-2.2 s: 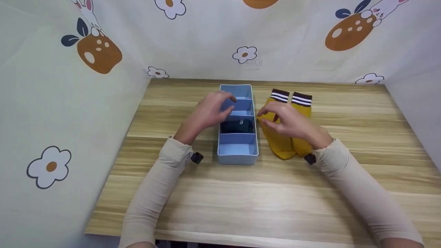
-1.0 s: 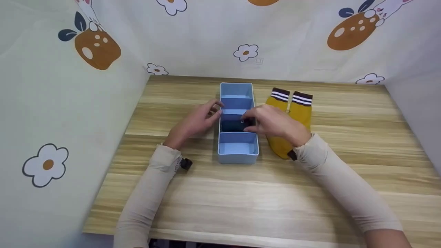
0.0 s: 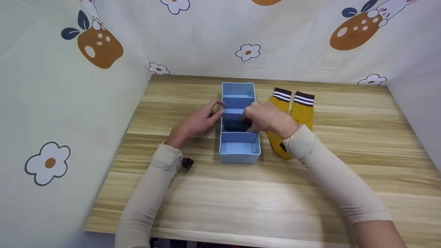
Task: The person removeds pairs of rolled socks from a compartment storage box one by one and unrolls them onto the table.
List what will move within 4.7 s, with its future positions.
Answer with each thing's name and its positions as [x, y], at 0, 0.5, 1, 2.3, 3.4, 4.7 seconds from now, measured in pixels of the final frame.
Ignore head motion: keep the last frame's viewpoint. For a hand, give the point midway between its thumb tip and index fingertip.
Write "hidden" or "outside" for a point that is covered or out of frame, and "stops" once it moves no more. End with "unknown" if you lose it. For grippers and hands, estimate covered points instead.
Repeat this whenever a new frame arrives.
dark green ankle sock: [236, 125] [237, 125] [236, 124] [250, 113] [303, 119] [332, 134]
left hand: [222, 111] [222, 111] [222, 111] [222, 111] [222, 111] [258, 110]
right hand: [241, 129] [242, 131] [241, 129] [255, 117] [307, 123] [337, 136]

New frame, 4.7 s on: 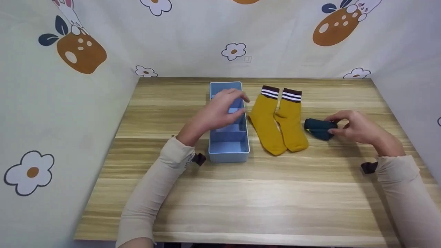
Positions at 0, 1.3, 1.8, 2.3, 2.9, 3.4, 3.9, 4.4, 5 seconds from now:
left hand: [244, 108] [314, 119] [313, 125] [310, 126] [309, 124] [309, 123] [311, 121] stops
right hand: [325, 130] [321, 126] [323, 130] [323, 126] [323, 124] [324, 125] [325, 124] [325, 121] [325, 117]

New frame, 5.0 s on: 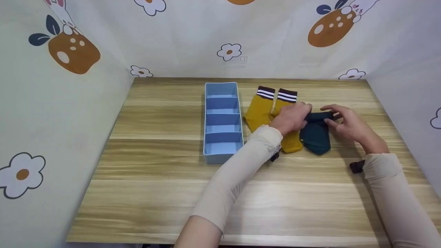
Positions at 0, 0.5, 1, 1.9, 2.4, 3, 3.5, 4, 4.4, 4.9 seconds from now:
left hand: [305, 120] [306, 117] [305, 116] [305, 126] [306, 130] [304, 129] [305, 128] [308, 135] [308, 137] [306, 132]
right hand: [320, 117] [321, 119] [323, 117] [320, 111] [319, 109] [319, 107] [324, 116] [325, 118] [325, 120] [324, 122]

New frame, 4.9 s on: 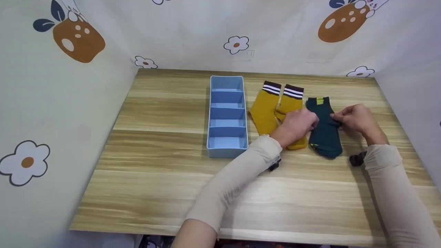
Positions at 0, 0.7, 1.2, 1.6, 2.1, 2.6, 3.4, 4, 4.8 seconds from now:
dark green ankle sock: [325, 126] [324, 126] [325, 127] [327, 126] [336, 122] [337, 122] [338, 122] stops
left hand: [311, 130] [315, 124] [315, 127] [314, 132] [316, 133] [318, 133] [320, 134] stops
right hand: [330, 120] [333, 119] [332, 119] [334, 116] [348, 117] [343, 113] [345, 111] [337, 117] [330, 128]

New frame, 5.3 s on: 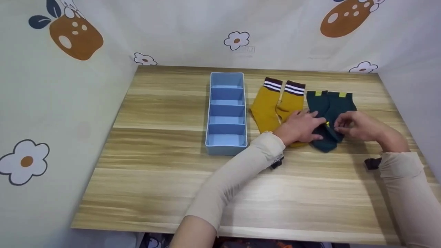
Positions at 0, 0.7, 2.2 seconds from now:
right hand: [334, 132] [338, 131] [335, 112]

